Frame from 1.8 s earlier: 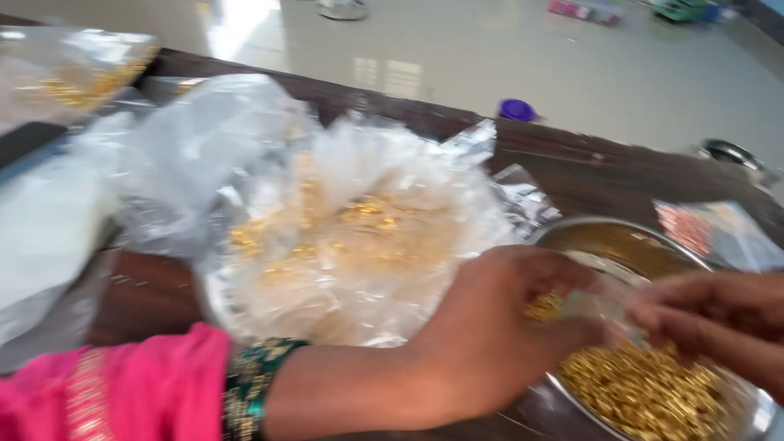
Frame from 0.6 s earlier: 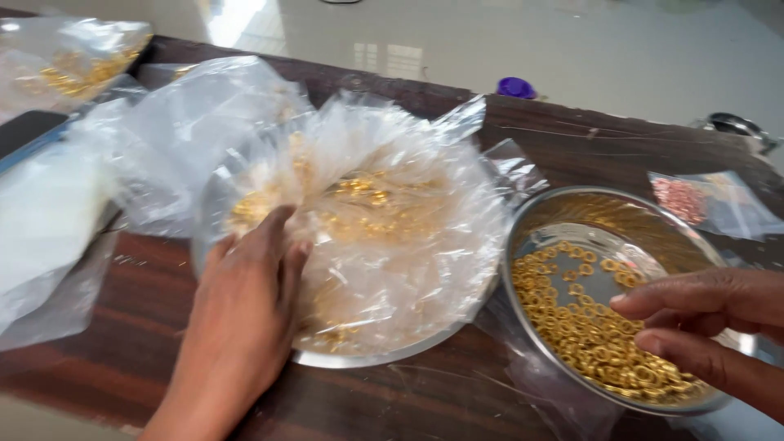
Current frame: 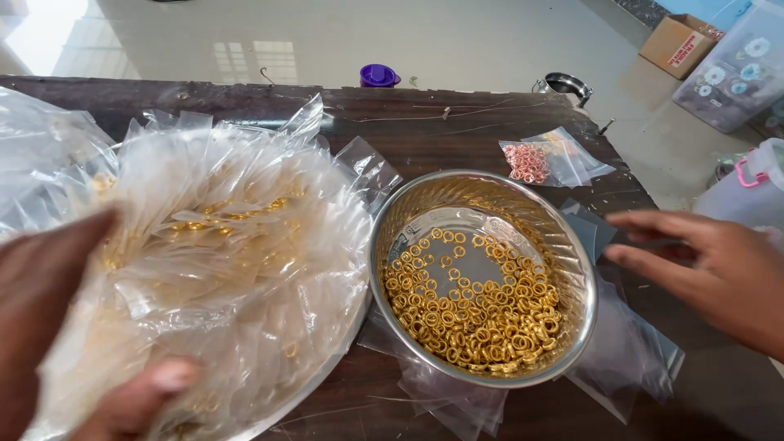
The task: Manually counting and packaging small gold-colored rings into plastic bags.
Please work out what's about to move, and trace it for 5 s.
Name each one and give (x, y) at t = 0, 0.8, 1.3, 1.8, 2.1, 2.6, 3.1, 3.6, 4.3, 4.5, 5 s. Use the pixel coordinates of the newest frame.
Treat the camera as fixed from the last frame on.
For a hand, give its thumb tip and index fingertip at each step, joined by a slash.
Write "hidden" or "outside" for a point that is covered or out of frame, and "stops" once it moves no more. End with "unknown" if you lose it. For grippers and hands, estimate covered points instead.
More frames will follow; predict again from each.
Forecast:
small clear plastic bag: (590, 228) (606, 191) (464, 287) (454, 278) (453, 282) (444, 278) (449, 283) (453, 288) (447, 297) stops
pinch of gold rings: hidden hidden hidden hidden hidden (501, 252) (493, 249) (507, 228) (472, 263) stops
left hand: (193, 354)/(102, 211) (464, 347)/(483, 295) (422, 296)/(426, 301) (422, 295)/(424, 298) (419, 304)/(422, 300) (413, 303)/(410, 299) (423, 314)/(415, 309) (418, 310)/(420, 303) (424, 331)/(414, 324) (424, 328)/(414, 333) (427, 326)/(415, 336)
right hand: (619, 257)/(617, 228) (626, 207)/(624, 201) (472, 314)/(447, 211) (477, 309)/(467, 296) (481, 314)/(481, 281) (507, 279)/(504, 260) (514, 263)/(493, 232) (534, 230)/(517, 204) (506, 276)/(489, 246) (505, 283)/(478, 252) (502, 278)/(479, 248)

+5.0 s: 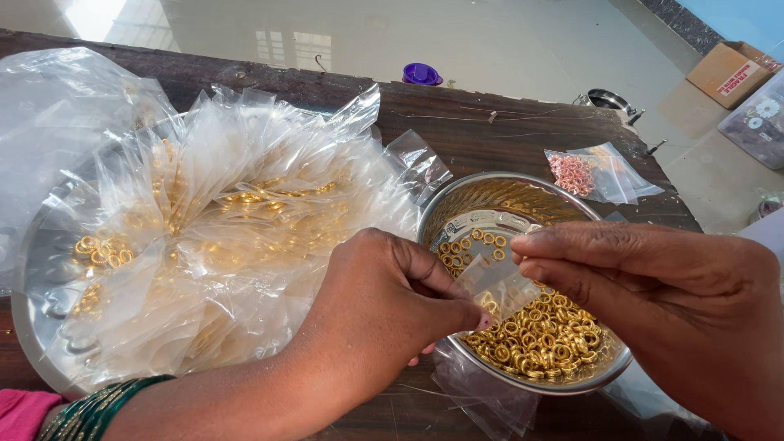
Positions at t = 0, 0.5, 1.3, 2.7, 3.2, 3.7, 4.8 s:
small clear plastic bag: (497, 288) (480, 280) (480, 270) (512, 288) (497, 316) (500, 323) (481, 285)
pinch of gold rings: (524, 258) (489, 290) (490, 275) (510, 287) (482, 321) (485, 337) (478, 302)
left hand: (479, 312)/(464, 321) (473, 299)/(469, 310) (463, 276)/(480, 283) (477, 302)/(474, 287) (470, 302)/(472, 328) (473, 273)/(470, 319) (456, 263)/(462, 265)
right hand: (556, 274)/(534, 243) (578, 222)/(564, 204) (551, 241)/(504, 254) (542, 259)/(527, 260) (507, 293)/(506, 293) (515, 305)/(514, 303) (527, 270)/(511, 273)

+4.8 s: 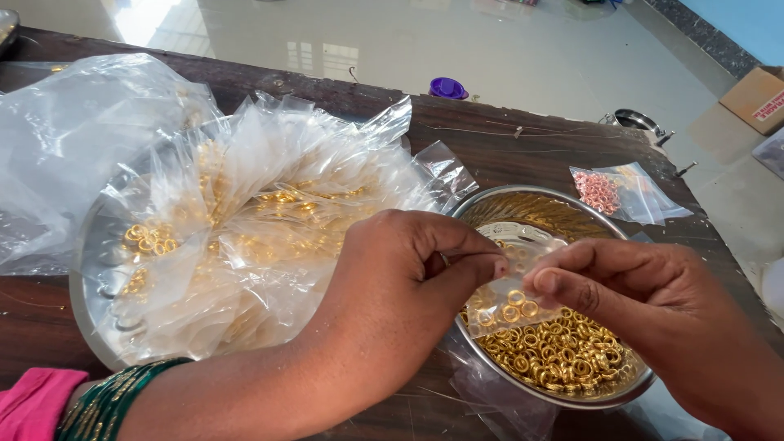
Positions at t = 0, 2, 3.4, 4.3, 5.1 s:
small clear plastic bag: (642, 238) (642, 238) (529, 264) (530, 294) (547, 285)
left hand: (492, 267)/(497, 270) (344, 338)/(340, 239) (523, 284)/(504, 290) (537, 294)/(546, 278) (518, 301)/(507, 289)
right hand: (556, 279)/(539, 282) (731, 349)/(724, 310) (554, 314)/(535, 266) (550, 320)/(532, 312) (596, 286)/(584, 267)

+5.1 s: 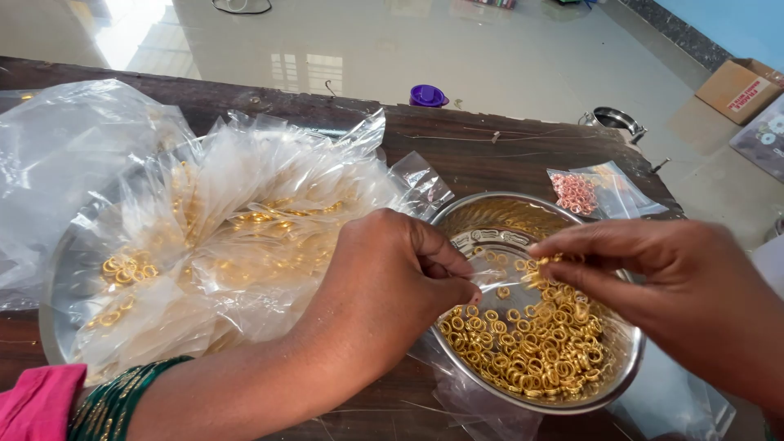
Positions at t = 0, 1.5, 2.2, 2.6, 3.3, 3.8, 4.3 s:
small clear plastic bag: (502, 279) (512, 287) (507, 287) (493, 268) (489, 276) (467, 256) (484, 298)
pinch of gold rings: (554, 261) (563, 249) (561, 252) (540, 265) (524, 274) (476, 269) (513, 310)
left hand: (473, 295)/(464, 285) (479, 300)/(471, 293) (482, 303)/(471, 292) (471, 291)/(465, 272) (468, 302)/(460, 287) (452, 254)/(463, 259) (482, 283)/(469, 291)
right hand: (555, 278)/(545, 261) (576, 257)/(561, 233) (576, 265)/(559, 237) (579, 273)/(544, 245) (564, 283)/(525, 257) (534, 308)/(510, 290) (535, 314)/(525, 298)

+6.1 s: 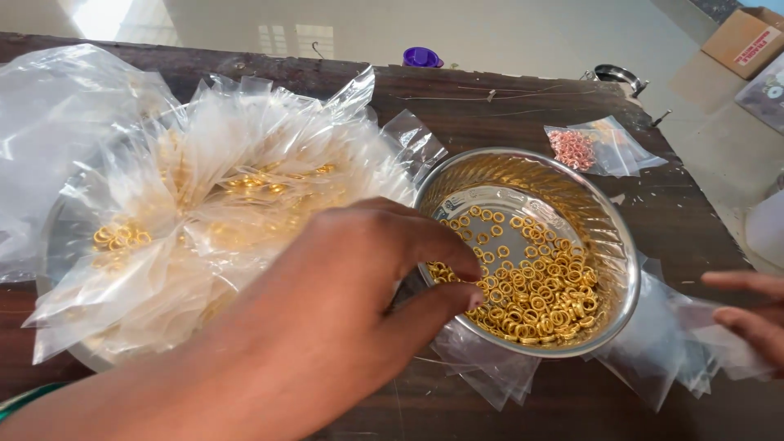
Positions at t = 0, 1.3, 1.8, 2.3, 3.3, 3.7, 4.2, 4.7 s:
small clear plastic bag: (725, 338) (510, 283) (493, 264) (446, 379) (404, 394) stops
small clear plastic bag: hidden hidden (662, 321) (627, 222) (479, 289) (481, 282) (482, 248) (484, 284)
left hand: (462, 298)/(468, 272) (469, 291)/(464, 285) (469, 291)/(452, 294) (429, 347)/(421, 332) (460, 275)/(451, 266) (500, 309)/(482, 266) (459, 266)/(457, 246) (457, 277)/(455, 269)
right hand: (715, 315)/(702, 287) (546, 276)/(558, 279) (699, 309)/(688, 298) (686, 218)/(659, 195) (509, 283)/(490, 219) (514, 290)/(499, 275) (505, 273)/(487, 241) (520, 264)/(509, 241)

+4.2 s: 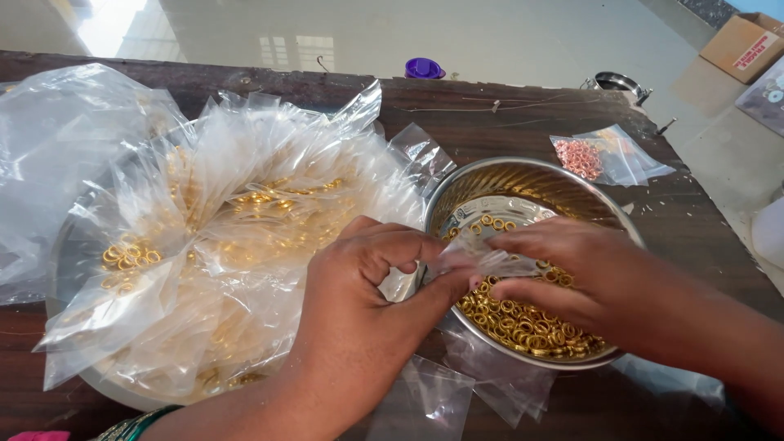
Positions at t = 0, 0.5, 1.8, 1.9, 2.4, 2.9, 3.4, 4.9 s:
small clear plastic bag: (485, 261) (488, 297) (488, 272) (487, 273) (492, 273) (474, 275) (484, 281) (508, 280)
pinch of gold rings: hidden (523, 257) (525, 258) (524, 265) (536, 238) (498, 281) (526, 246) (498, 289)
left hand: (463, 280)/(461, 261) (461, 291)/(459, 283) (467, 277)/(447, 287) (468, 278)/(448, 285) (467, 274)/(453, 273) (456, 270)/(453, 273) (456, 268)/(442, 281) (477, 308)/(477, 220)
right hand: (508, 285)/(489, 253) (523, 276)/(511, 252) (551, 276)/(535, 244) (548, 276)/(529, 246) (559, 240)/(540, 220) (507, 303)/(509, 288) (548, 266)/(532, 233) (552, 242)/(554, 203)

